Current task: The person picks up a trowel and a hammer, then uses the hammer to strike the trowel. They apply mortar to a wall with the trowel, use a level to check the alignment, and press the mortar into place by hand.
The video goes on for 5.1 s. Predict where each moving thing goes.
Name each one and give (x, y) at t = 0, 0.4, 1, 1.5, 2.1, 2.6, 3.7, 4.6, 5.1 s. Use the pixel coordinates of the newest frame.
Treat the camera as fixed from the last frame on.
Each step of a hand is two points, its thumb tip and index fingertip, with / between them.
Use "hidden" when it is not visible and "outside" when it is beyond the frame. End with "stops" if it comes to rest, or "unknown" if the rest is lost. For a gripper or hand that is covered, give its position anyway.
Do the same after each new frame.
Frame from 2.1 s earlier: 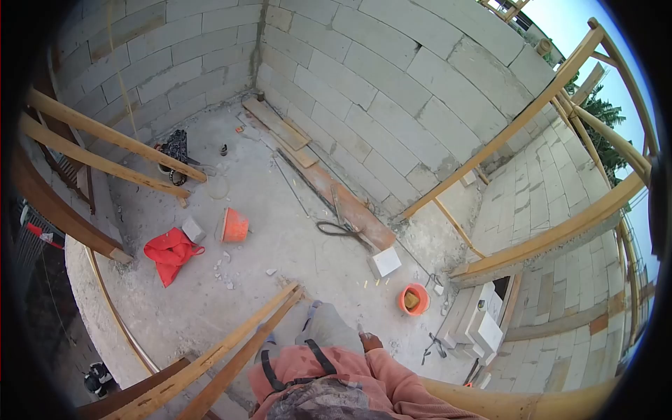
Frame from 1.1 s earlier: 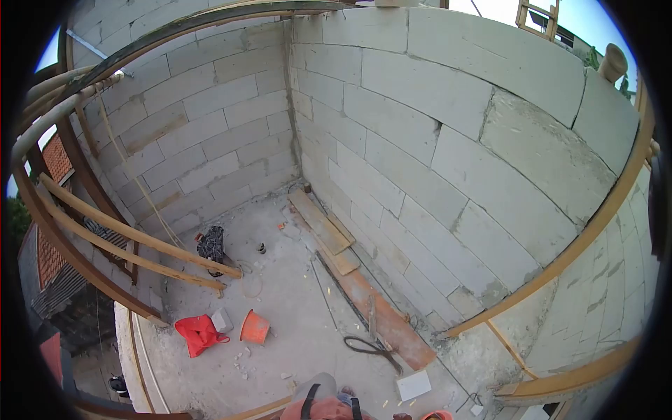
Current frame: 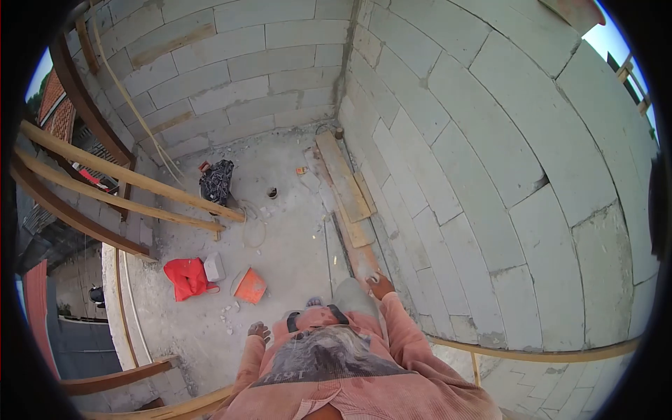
left hand: (261, 321)/(261, 321) (273, 314)/(275, 316) (294, 197)/(293, 198) outside outside outside unknown
right hand: (365, 278)/(368, 277) (411, 197)/(412, 196) outside outside outside outside unknown

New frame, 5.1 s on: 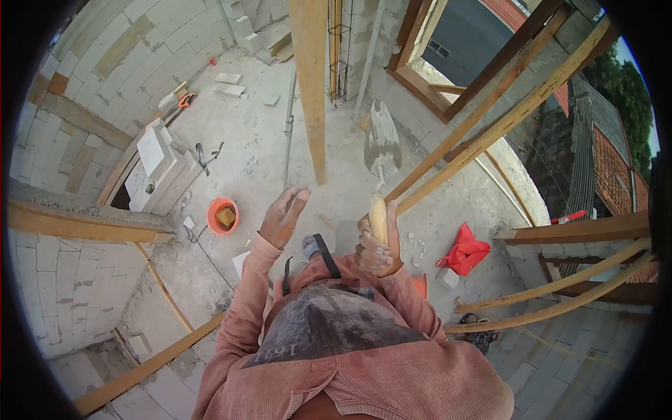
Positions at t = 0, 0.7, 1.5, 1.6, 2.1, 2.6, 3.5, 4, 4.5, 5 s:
pointed trowel with wooden handle: (380, 168) (383, 99) (389, 91) (385, 102) (331, 151) (244, 358) outside outside outside outside
left hand: (306, 194)/(309, 188) (375, 82)/(374, 88) (395, 94)/(398, 102) (392, 111)/(394, 118) (324, 165)/(339, 173) (240, 356)/(257, 343) outside/(392, 411) outside outside outside
right hand: (396, 206)/(368, 234) (386, 128)/(371, 133) (388, 124)/(399, 110) (377, 141)/(392, 124) (323, 211)/(339, 180) (315, 279)/(300, 265) unknown

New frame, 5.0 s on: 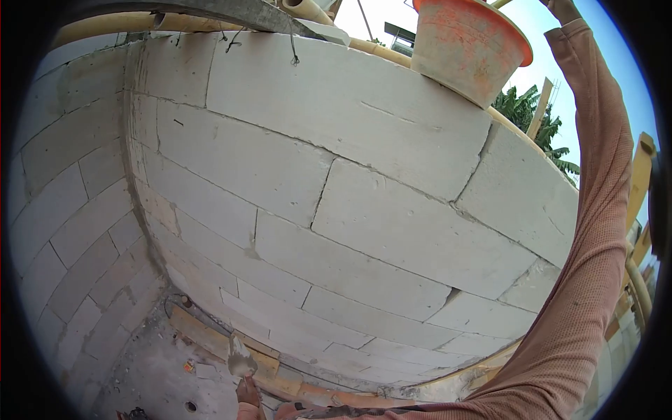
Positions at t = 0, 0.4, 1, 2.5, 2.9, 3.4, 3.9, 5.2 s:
pointed trowel with wooden handle: (242, 363) (269, 360) (370, 396) outside outside hidden outside outside
claw hammer with yellow handle: (503, 4) (561, 286) outside outside outside outside outside (277, 412)
left hand: (246, 373)/(255, 385) (269, 366)/(273, 379) (370, 400)/(359, 405) outside outside unknown
right hand: (526, 19)/(517, 18) (592, 219)/(587, 209) outside outside outside outside outside (267, 350)/(269, 343)

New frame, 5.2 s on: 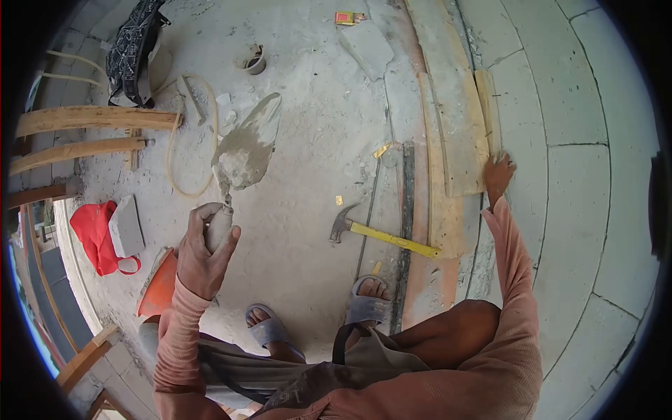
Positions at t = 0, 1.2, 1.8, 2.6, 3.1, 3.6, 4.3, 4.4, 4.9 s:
pointed trowel with wooden handle: (239, 163) (154, 181) (101, 180) (134, 240) (143, 215) (142, 204) stops
claw hammer with yellow handle: (378, 235) (378, 235) (378, 235) (378, 235) (378, 235) (378, 235) (378, 235) (378, 235) (361, 231)
short wooden plank: (487, 115) (496, 92) (184, 203) (194, 224) (176, 239) (171, 225) (157, 232) stops
left hand: (237, 231)/(218, 209) (149, 233)/(180, 220) (124, 193)/(133, 180) (143, 286)/(129, 262) (157, 268)/(145, 243) (169, 261)/(158, 237) (168, 258)/(157, 234) stops
right hand: (491, 155)/(504, 152) (507, 123)/(526, 123) (261, 232)/(264, 194) (200, 228)/(199, 197) (195, 225)/(196, 196) (196, 215)/(202, 173) (126, 182)/(143, 146) (128, 175)/(144, 147) (367, 240)/(376, 222)

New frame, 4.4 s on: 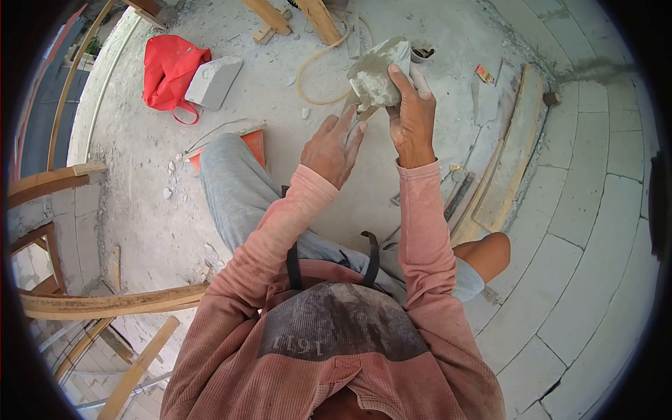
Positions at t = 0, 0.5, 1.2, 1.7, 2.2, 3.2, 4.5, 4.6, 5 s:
claw hammer with yellow handle: (397, 198) (416, 208) (516, 126) hidden (451, 61) (409, 119) (462, 117) (454, 115) (527, 134)
left hand: (362, 130)/(351, 108) (362, 128)/(351, 107) (361, 132)/(353, 113) (363, 128)/(353, 108) (361, 130)/(353, 110) (353, 118)/(346, 98) (362, 115)/(346, 113) (364, 116)/(348, 114) (362, 121)/(347, 114)
right hand: (401, 68)/(401, 60) (410, 217)/(421, 210) (484, 149)/(505, 124) (611, 98)/(578, 78) (459, 97)/(473, 102) (411, 137)/(428, 132) (453, 132)/(455, 140) (444, 131)/(449, 137) (466, 130)/(475, 130)

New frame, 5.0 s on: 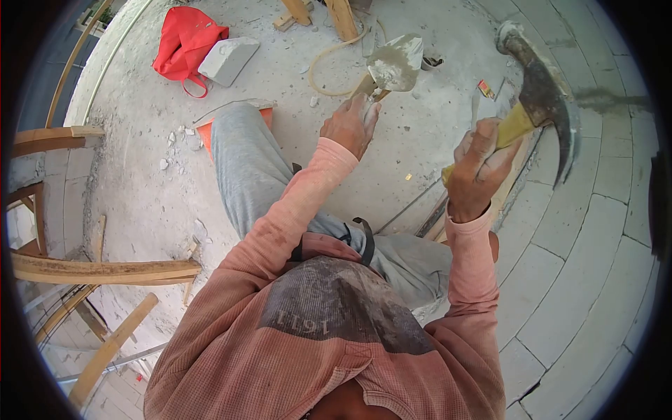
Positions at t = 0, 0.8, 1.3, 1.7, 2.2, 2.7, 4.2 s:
claw hammer with yellow handle: (517, 124) (440, 101) (420, 96) (474, 78) (521, 65) (468, 89) (445, 128)
left hand: (376, 109)/(362, 102) (370, 98)/(352, 97) (368, 94)/(354, 88) (366, 101)/(354, 92) (363, 100)/(351, 92) (363, 103)/(352, 94) (373, 85)/(390, 98)
right hand: (469, 120)/(476, 123) (439, 113)/(440, 127) (417, 118)/(431, 119) (438, 100)/(454, 104) (475, 86)/(483, 94) (459, 106)/(463, 116) (440, 145)/(439, 139)

